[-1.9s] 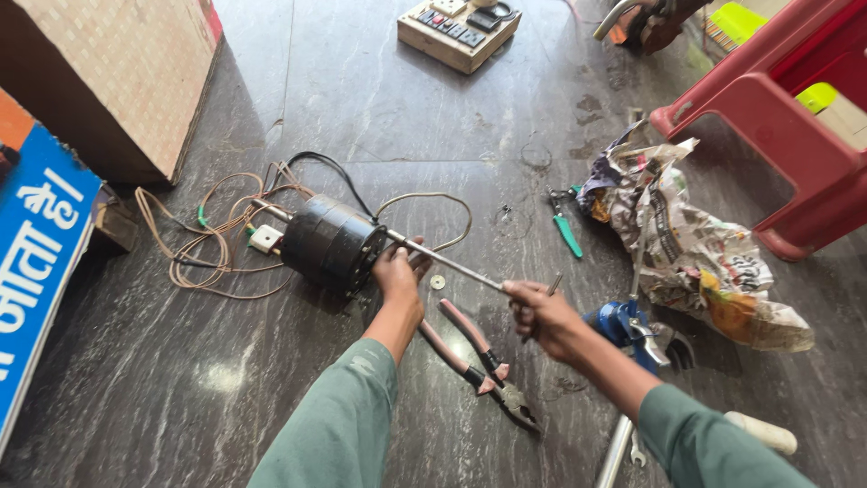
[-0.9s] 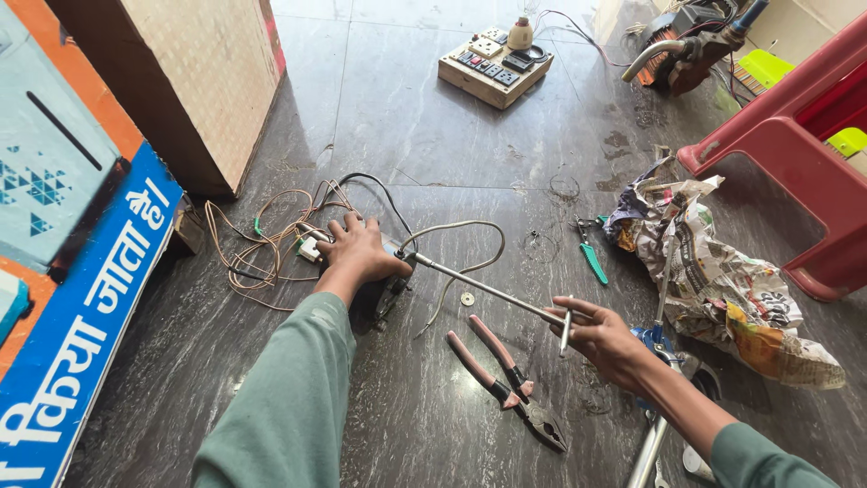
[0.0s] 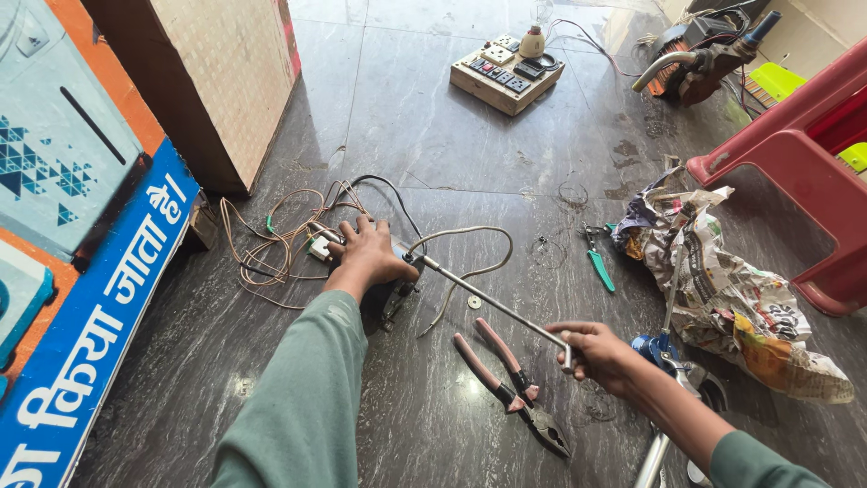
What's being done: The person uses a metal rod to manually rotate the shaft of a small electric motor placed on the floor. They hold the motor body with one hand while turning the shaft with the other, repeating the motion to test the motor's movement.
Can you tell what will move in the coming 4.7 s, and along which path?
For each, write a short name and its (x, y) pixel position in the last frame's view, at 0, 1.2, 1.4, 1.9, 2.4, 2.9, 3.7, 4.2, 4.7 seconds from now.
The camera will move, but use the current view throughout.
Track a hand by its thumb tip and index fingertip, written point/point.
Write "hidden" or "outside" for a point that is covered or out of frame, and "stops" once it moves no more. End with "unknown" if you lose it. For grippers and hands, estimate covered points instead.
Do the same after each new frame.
metal T-handle socket wrench: (494, 302) (487, 311) (485, 305) (491, 301) (494, 300) (484, 295) (482, 305) (489, 280) (496, 279)
left hand: (411, 282)/(381, 230) (411, 284)/(379, 234) (407, 288)/(375, 234) (402, 291)/(372, 231) (404, 283)/(373, 229) (400, 281)/(369, 230) (401, 281)/(368, 234) (417, 255)/(371, 225) (427, 246)/(379, 228)
right hand: (565, 333)/(549, 329) (543, 345)/(541, 350) (542, 335)/(535, 343) (567, 347)/(562, 330) (522, 364)/(571, 298) (530, 340)/(537, 309) (542, 320)/(548, 324) (561, 323)/(546, 299) (524, 313)/(566, 260)

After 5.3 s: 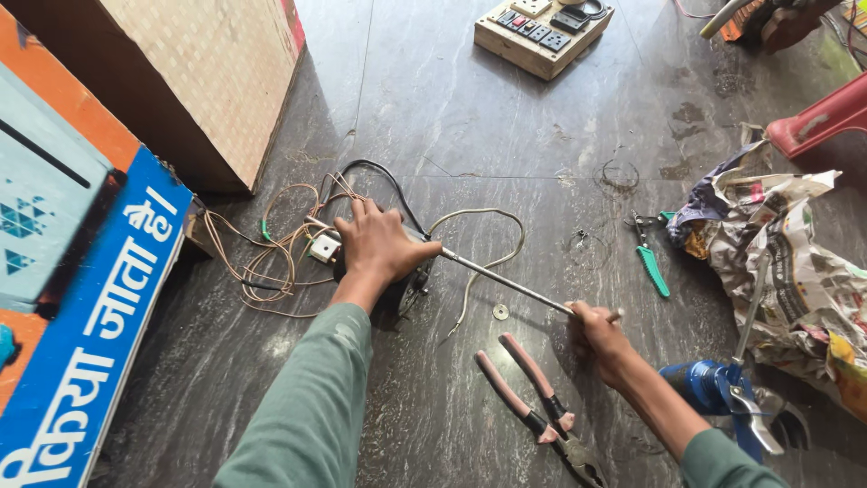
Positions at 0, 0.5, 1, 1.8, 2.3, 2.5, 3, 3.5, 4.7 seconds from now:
black electric motor with wires: (385, 264) (368, 286) stops
metal T-handle socket wrench: (516, 286) (501, 303) (539, 311) (509, 325) (508, 323) (515, 325) (516, 317) (514, 318) (503, 303)
left hand: (437, 248)/(394, 232) (409, 298)/(370, 246) (419, 289)/(379, 237) (418, 292)/(423, 260) (435, 285)/(432, 268) (437, 284)/(435, 267) unknown
right hand: (573, 304)/(585, 325) (570, 315)/(554, 330) (588, 337)/(579, 354) (546, 364)/(546, 366) (564, 366)/(552, 371) (574, 368)/(562, 375) (577, 362)/(564, 364) (574, 354)/(564, 346) (577, 341)/(563, 341)

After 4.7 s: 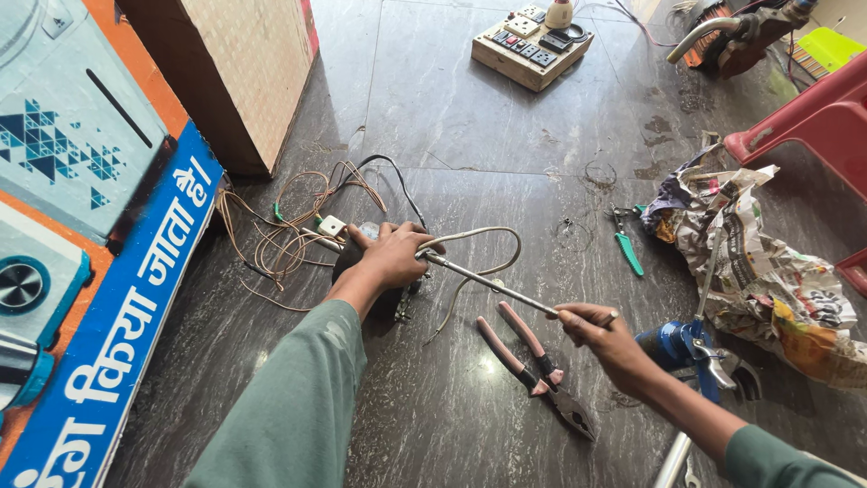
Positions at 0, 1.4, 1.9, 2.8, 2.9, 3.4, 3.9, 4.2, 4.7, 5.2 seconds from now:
black electric motor with wires: (378, 270) (377, 277) (378, 276) (376, 289) (373, 296) (375, 284) (374, 274) stops
metal T-handle socket wrench: (497, 286) (509, 287) (510, 289) (509, 302) (503, 304) (510, 312) (506, 321) (503, 328) (499, 334) (504, 344)
left hand: (419, 270)/(439, 253) (428, 264)/(388, 238) (431, 253)/(396, 243) (425, 263)/(401, 255) (418, 274)/(400, 257) (425, 285)/(428, 267) (426, 278)/(432, 270) (426, 285)/(437, 276) (430, 287)/(442, 278) (438, 305)/(446, 287)
right hand: (564, 318)/(551, 320) (580, 299)/(588, 305) (578, 303)/(581, 310) (570, 322)/(574, 325) (570, 318)/(577, 325) (580, 334)/(581, 344) (575, 345)/(570, 356) (577, 357)/(568, 368) (560, 368)/(547, 380) (575, 382)/(551, 383)

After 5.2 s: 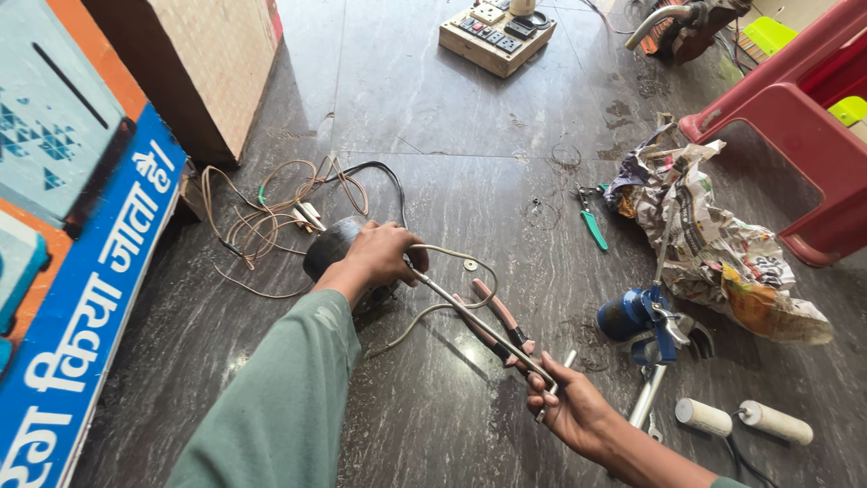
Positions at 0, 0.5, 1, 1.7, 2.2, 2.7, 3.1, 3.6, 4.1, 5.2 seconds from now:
metal T-handle socket wrench: (480, 323) (489, 310) (487, 317) (488, 325) (487, 325) (485, 321) (483, 333) (488, 327) (504, 325) (532, 258)
left hand: (413, 287)/(421, 269) (411, 282)/(420, 268) (416, 289)/(423, 272) (412, 288)/(422, 274) (408, 285)/(424, 274) (406, 279)/(421, 268) (413, 284)/(416, 273) (414, 288)/(419, 275) (425, 291)/(440, 276) (427, 254)/(443, 230)
right hand: (547, 354)/(525, 357) (550, 328)/(539, 345) (550, 341)/(543, 355) (553, 350)/(540, 361) (551, 350)/(531, 356) (553, 346)/(535, 353) (539, 362)/(517, 369) (547, 351)/(524, 362) (569, 342)/(556, 355) (597, 247)/(579, 271)

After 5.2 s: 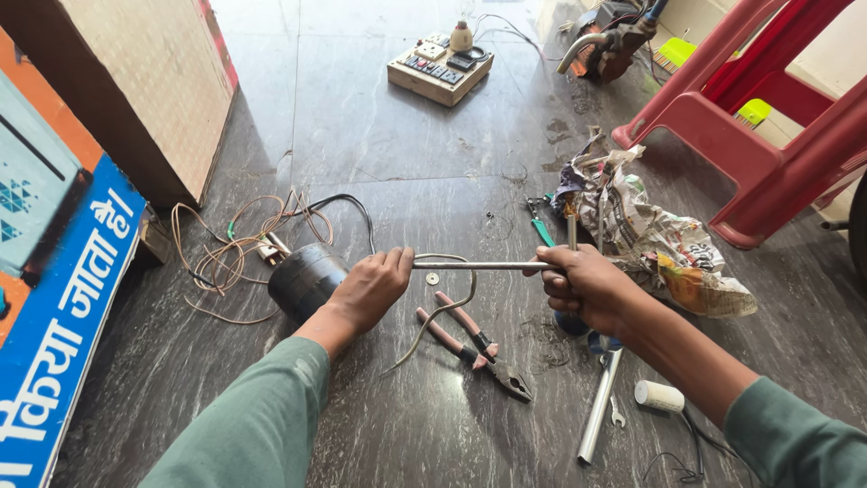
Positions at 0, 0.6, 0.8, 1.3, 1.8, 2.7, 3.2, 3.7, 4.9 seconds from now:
metal T-handle socket wrench: (488, 266) (486, 261) (487, 266) (463, 302) (456, 242) (439, 294) (485, 284) (450, 281) (437, 291)
left hand: (391, 274)/(404, 250) (398, 282)/(420, 254) (398, 292)/(419, 260) (458, 338)/(466, 310) (455, 261)/(458, 256) (401, 279)/(406, 278) (365, 289)/(369, 281) (368, 269)/(332, 218) (364, 254)/(290, 229)
right hand: (543, 249)/(530, 273) (535, 236)/(544, 246) (538, 226)/(541, 236) (458, 251)/(475, 253) (464, 202)/(467, 198) (464, 309)/(461, 320) (522, 288)/(515, 307) (486, 288)/(479, 303) (470, 292)/(467, 310)

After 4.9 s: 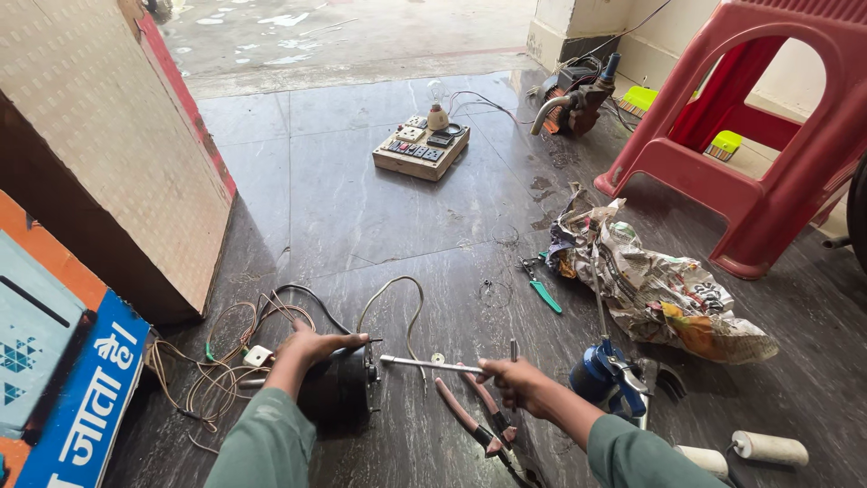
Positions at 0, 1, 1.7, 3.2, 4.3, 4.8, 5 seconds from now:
black electric motor with wires: (333, 385) (333, 382) (332, 390) (330, 410) (330, 425) stops
metal T-handle socket wrench: (447, 366) (447, 371) (465, 377) (455, 367) (451, 377) stops
left hand: (368, 339)/(294, 323) (342, 334)/(326, 349) (336, 346)/(313, 362) (338, 391)/(308, 363) (325, 367)/(301, 388) stops
right hand: (481, 363)/(481, 382) (484, 366)/(489, 376) (506, 371)/(506, 380) (517, 352)/(512, 362) (510, 351)/(519, 382) (517, 370)/(508, 369) (525, 375)/(507, 363)

